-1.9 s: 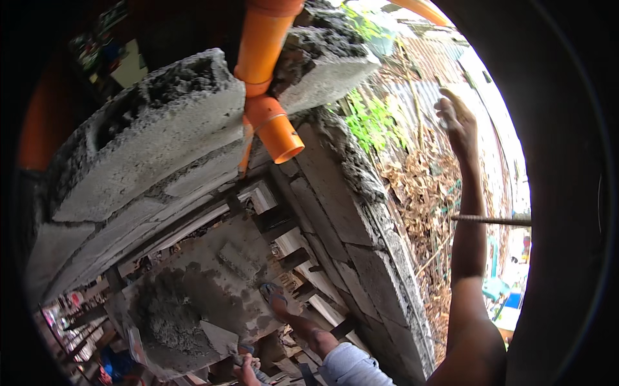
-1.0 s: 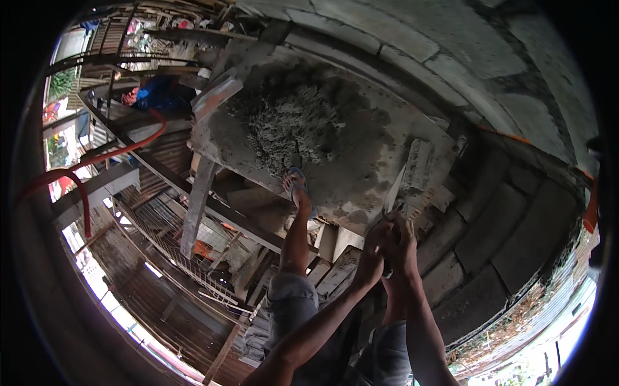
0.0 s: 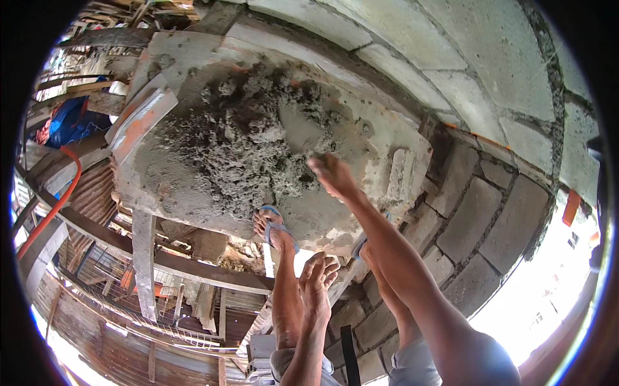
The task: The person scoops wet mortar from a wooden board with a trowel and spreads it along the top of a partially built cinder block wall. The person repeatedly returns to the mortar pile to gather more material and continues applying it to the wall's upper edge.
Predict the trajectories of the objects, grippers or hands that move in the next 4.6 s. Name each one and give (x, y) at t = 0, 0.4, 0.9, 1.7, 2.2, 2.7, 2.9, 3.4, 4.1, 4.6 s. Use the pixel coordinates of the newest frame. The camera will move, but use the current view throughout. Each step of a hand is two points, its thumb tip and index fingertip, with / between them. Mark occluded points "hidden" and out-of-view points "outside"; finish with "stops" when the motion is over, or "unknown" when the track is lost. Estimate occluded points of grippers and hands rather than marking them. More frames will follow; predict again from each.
pointed metal masonry trowel: (304, 135) (333, 137) (339, 135) (332, 167) (335, 173) (315, 185) (298, 186) (293, 183) (306, 168) (312, 168)
left hand: (320, 260)/(324, 255) (322, 261)/(326, 257) (326, 264)/(328, 258) (325, 264)/(326, 255) (322, 266)/(321, 257) (320, 268)/(320, 260) (313, 268)/(313, 258) (302, 269)/(300, 259) (301, 268)/(296, 260) (297, 267)/(293, 261)
right hand: (314, 165)/(320, 169) (349, 157)/(339, 178) (334, 169)/(344, 152) (330, 214)/(340, 201) (326, 212)/(337, 202) (305, 226)/(315, 214) (297, 235)/(306, 228) (292, 220)/(295, 221) (296, 212)/(300, 206) (300, 205)/(304, 204)

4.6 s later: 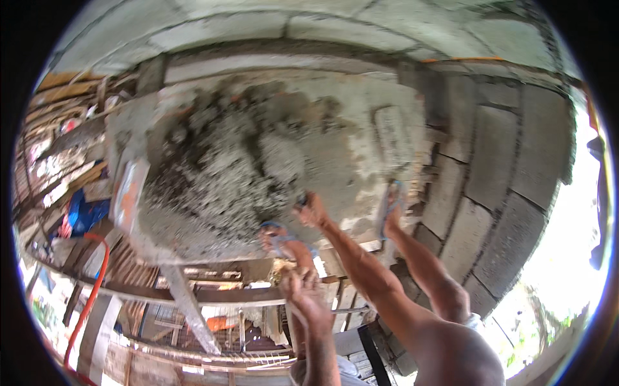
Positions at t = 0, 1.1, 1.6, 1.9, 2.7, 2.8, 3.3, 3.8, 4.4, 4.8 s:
pointed metal masonry trowel: (287, 166) (557, 197) (556, 222) (562, 211) (553, 214) (549, 226) (562, 173) (549, 212) (537, 257) (364, 187)
left hand: (290, 274)/(290, 267) (338, 268)/(320, 259) (355, 279)/(325, 268) (351, 286)/(318, 272) (343, 292)/(311, 274) (339, 295)/(307, 278) (331, 308)/(310, 292) (341, 303)/(321, 286) (359, 300)/(346, 285) (340, 271)/(330, 262)
right hand: (289, 207)/(294, 204) (549, 227)/(554, 221) (548, 250)/(553, 244) (551, 244)/(554, 238) (544, 241)/(543, 240) (539, 253)/(540, 248) (555, 206)/(557, 191) (540, 245)/(544, 231) (533, 269)/(528, 269) (377, 207)/(371, 200)

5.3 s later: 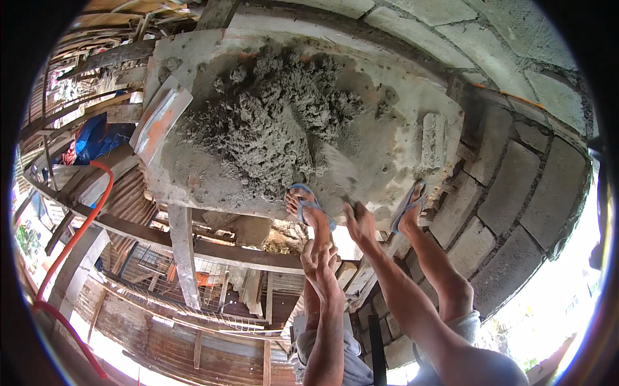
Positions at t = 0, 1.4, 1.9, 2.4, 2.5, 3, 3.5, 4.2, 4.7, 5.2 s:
pointed metal masonry trowel: (339, 171) (469, 245) (534, 270) (536, 281) (525, 287) (476, 185) (302, 108) (368, 132) (343, 169) (327, 162)
left hand: (322, 246)/(313, 240) (312, 231)/(298, 223) (369, 229)/(346, 215) (387, 256)/(362, 235) (386, 257)/(363, 235) (373, 271)/(356, 256) (366, 248)/(351, 239) (344, 250)/(332, 244) (335, 249)/(324, 241) (330, 251)/(313, 245)
right hand: (348, 208)/(353, 208) (462, 296)/(460, 286) (518, 292)/(520, 290) (517, 305)/(528, 301) (509, 312)/(516, 306) (478, 233)/(468, 232) (313, 126)/(325, 151) (367, 177)/(377, 155) (344, 197)/(348, 191) (335, 205)/(337, 194)

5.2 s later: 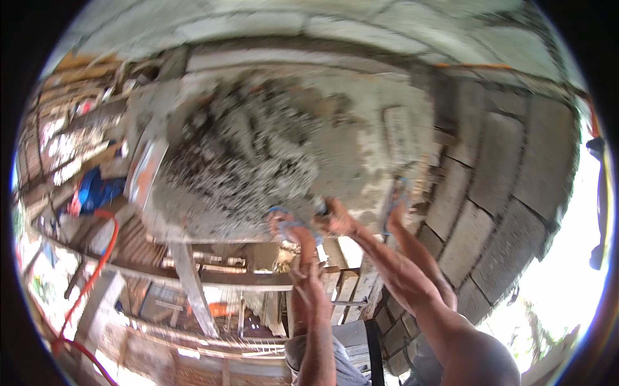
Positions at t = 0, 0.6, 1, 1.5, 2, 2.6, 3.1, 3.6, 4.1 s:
pointed metal masonry trowel: (298, 181) (519, 273) (512, 275) (509, 286) (518, 295) (545, 278) (518, 289) (518, 302) (534, 295)
left hand: (313, 263)/(300, 259) (278, 228)/(265, 221) (371, 235)/(353, 222) (359, 250)/(336, 234) (342, 257)/(323, 242) (342, 260)/(322, 246) (345, 253)/(331, 239) (353, 264)/(336, 249) (349, 276)/(334, 263)
right hand: (312, 220)/(313, 209) (505, 310)/(500, 301) (500, 298)/(507, 295) (501, 309)/(505, 306) (506, 323)/(506, 321) (533, 303)/(533, 299) (509, 310)/(513, 307) (508, 320)/(507, 317) (526, 319)/(518, 324)

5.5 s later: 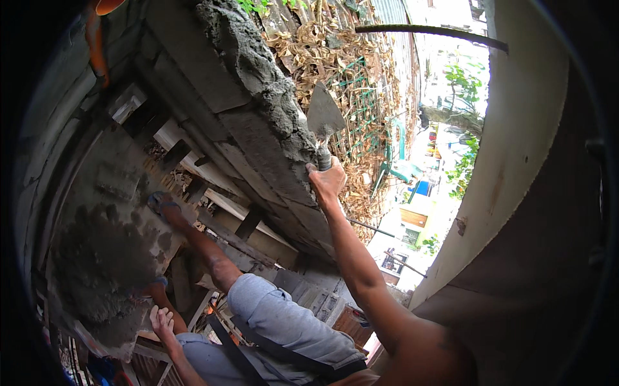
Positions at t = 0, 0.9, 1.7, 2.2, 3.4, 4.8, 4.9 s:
pointed metal masonry trowel: (324, 118) (222, 203) (130, 306) (132, 281) (91, 273) (110, 285) (110, 285)
left hand: (158, 313)/(156, 307) (172, 302)/(171, 297) (146, 324)/(147, 318) stops
right hand: (312, 165)/(325, 163) (234, 267)/(236, 251) (133, 303)/(144, 307) (143, 290)/(155, 289) (108, 287)/(113, 280) (112, 287)/(127, 289) (115, 289)/(129, 288)

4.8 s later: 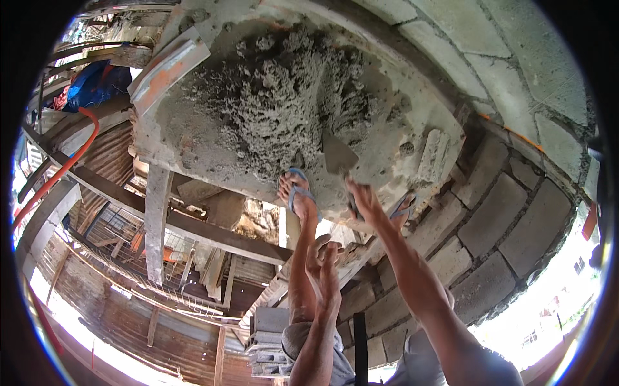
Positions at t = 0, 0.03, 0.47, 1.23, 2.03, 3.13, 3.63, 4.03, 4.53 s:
pointed metal masonry trowel: (339, 158) (341, 159) (326, 160) (315, 123) (346, 159) (314, 160) (309, 165) (343, 172) (449, 266)
left hand: (332, 245)/(327, 238) (332, 245)/(327, 237) (336, 247)/(332, 240) (344, 251)/(341, 244) (353, 248)/(350, 241) (334, 251)/(332, 239) (325, 245)/(320, 235) (296, 250)/(290, 241) (327, 247)/(309, 226)
right hand: (344, 166)/(340, 190) (345, 172)/(343, 195) (335, 172)/(339, 197) (331, 150)/(336, 176) (364, 197)/(368, 181) (323, 199)/(328, 192) (309, 200)/(309, 193) (352, 238)/(351, 212) (426, 318)/(430, 305)

